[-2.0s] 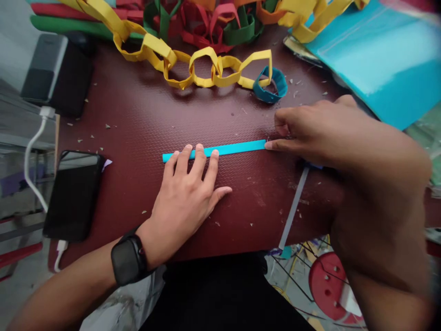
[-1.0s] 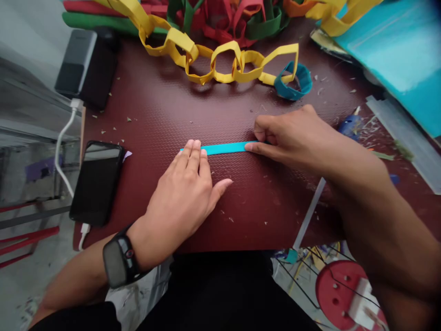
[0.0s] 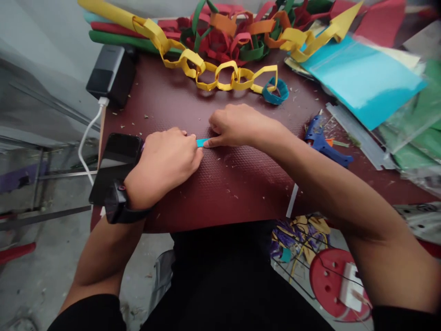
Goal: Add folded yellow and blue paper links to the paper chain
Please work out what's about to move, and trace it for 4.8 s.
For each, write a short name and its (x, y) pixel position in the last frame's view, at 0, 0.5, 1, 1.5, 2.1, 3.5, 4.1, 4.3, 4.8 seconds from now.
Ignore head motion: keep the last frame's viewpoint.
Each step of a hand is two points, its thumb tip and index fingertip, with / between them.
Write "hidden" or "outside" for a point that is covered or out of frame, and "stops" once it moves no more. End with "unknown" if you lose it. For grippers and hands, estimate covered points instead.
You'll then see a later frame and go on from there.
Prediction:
blue paper strip: (204, 143) (221, 141) (229, 137) (233, 127) (235, 131) (242, 118) (219, 123) stops
left hand: (196, 146)/(188, 152) (196, 148)/(188, 151) (200, 143)/(193, 147) (201, 142)/(202, 143) (198, 132)/(202, 133) (235, 146)/(223, 135) (222, 130)/(214, 126) (224, 132)/(215, 128) (227, 131)/(216, 129)
right hand: (206, 145)/(218, 136) (257, 136)/(268, 133) (282, 128)/(279, 125) (282, 102)/(278, 96) (241, 118)/(240, 116) (277, 75)/(275, 88) (265, 99)/(269, 103) (266, 95)/(267, 98) (263, 95)/(265, 95)

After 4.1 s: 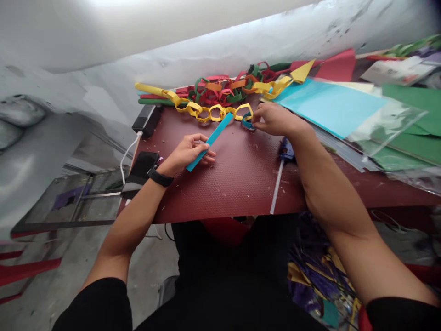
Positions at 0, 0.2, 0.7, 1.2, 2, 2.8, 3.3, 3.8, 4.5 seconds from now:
blue paper strip: (211, 141) (212, 141) (211, 142) (215, 132) (212, 140) (224, 134) (217, 145) (214, 163) (214, 163)
yellow paper chain with blue end link: (216, 113) (216, 113) (213, 114) (203, 116) (201, 116) (201, 117) (199, 117) (202, 118) (204, 121)
left hand: (213, 145)/(208, 143) (214, 147)/(209, 144) (216, 145)/(209, 145) (216, 137)/(215, 141) (221, 139)/(216, 145) (222, 150)/(219, 143) (213, 147)/(212, 142) (207, 162)/(214, 155) (209, 164)/(209, 165)
right hand: (249, 125)/(254, 127) (247, 122)/(249, 124) (232, 121)/(239, 121) (216, 144)/(222, 142) (209, 145)/(215, 138) (216, 142)/(219, 136) (218, 149)/(212, 143) (217, 161)/(216, 159) (218, 163)/(218, 163)

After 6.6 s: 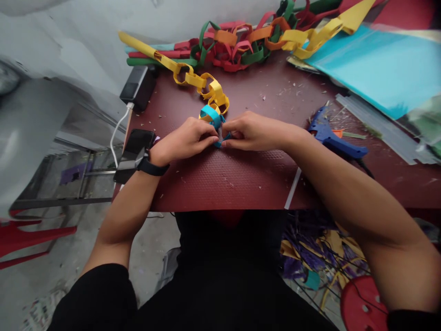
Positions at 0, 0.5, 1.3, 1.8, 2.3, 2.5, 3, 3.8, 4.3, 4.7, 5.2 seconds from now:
blue paper strip: (220, 142) (219, 142) (217, 143) (218, 143) (221, 139) (221, 139) (218, 135) (222, 130) (221, 128) (221, 128) (219, 132)
blue hot glue gun: (329, 137) (329, 137) (329, 137) (329, 137) (329, 137) (329, 137) (329, 137) (329, 137) (323, 129) (363, 91) (271, 116)
left hand: (216, 139)/(217, 143) (216, 139)/(217, 143) (210, 140)/(218, 141) (211, 139)/(218, 142) (210, 138)/(215, 142) (211, 138)/(217, 141) (214, 138)/(221, 130) stops
right hand: (223, 145)/(227, 145) (223, 144)/(222, 146) (220, 146)/(219, 148) (221, 145)/(218, 148) (217, 144)/(219, 146) (219, 141)/(220, 144) (223, 137)/(225, 140) (262, 99)/(260, 102) (320, 144)/(321, 140) (345, 117)/(342, 109) (254, 133)/(269, 129)

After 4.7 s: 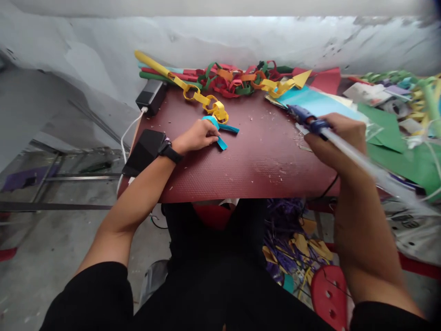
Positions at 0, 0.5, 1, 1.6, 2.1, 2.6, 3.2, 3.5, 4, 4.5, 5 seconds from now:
blue hot glue gun: (310, 121) (259, 129) (251, 137) (255, 142) (256, 138) (252, 142) (260, 139) (251, 142) (251, 144) (255, 139) (247, 143)
right hand: (302, 135)/(300, 131) (248, 141)/(258, 139) (241, 149)/(256, 147) (251, 154)/(264, 152) (250, 147)/(258, 144) (248, 150)/(262, 148) (253, 148)/(263, 146) (245, 150)/(260, 147) (244, 154)/(261, 151) (241, 152)/(262, 146) (238, 154)/(257, 149)

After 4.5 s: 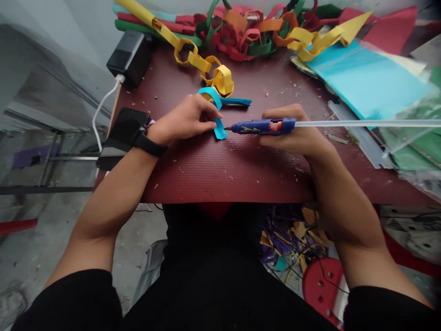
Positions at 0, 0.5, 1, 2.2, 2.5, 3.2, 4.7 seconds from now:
blue paper strip: (219, 124) (218, 124) (218, 125) (218, 124) (219, 125) (219, 124) (224, 137)
blue hot glue gun: (269, 127) (256, 131) (264, 129) (258, 135) (259, 131) (301, 96) (311, 121)
left hand: (214, 126)/(220, 122) (213, 126)/(221, 121) (213, 127)/(220, 121) (212, 126)/(220, 121) (212, 126)/(220, 121) (213, 126)/(221, 122) (220, 139)/(223, 134)
right hand: (247, 142)/(277, 135) (243, 145)/(269, 139) (246, 143)/(272, 138) (245, 148)/(270, 142) (243, 144)/(270, 138) (285, 102)/(291, 103) (236, 137)/(233, 138)

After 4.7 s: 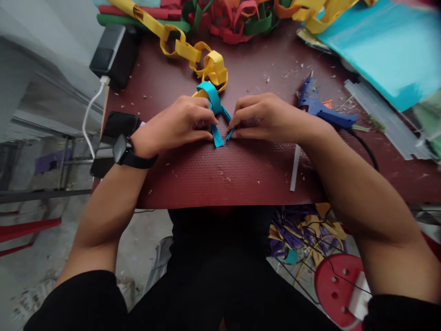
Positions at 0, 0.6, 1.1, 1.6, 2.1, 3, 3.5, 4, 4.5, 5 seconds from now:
blue paper strip: (219, 134) (221, 134) (220, 127) (219, 128) (220, 129) (226, 127) stops
left hand: (215, 138)/(219, 131) (224, 141)/(220, 137) (215, 128)/(216, 128) (218, 131)/(208, 133) (217, 130)/(207, 133) (219, 132)/(213, 134) (215, 131)/(218, 133) (216, 131)/(221, 135) (216, 131)/(220, 134) (215, 134)/(218, 137)
right hand: (232, 134)/(229, 135) (231, 131)/(229, 134) (230, 127)/(225, 130) (225, 130)/(224, 136) (229, 135)/(226, 141) (223, 135)/(222, 131) (223, 131)/(223, 131) (225, 131)/(224, 131) (226, 134)/(229, 126) (226, 134)/(232, 130)

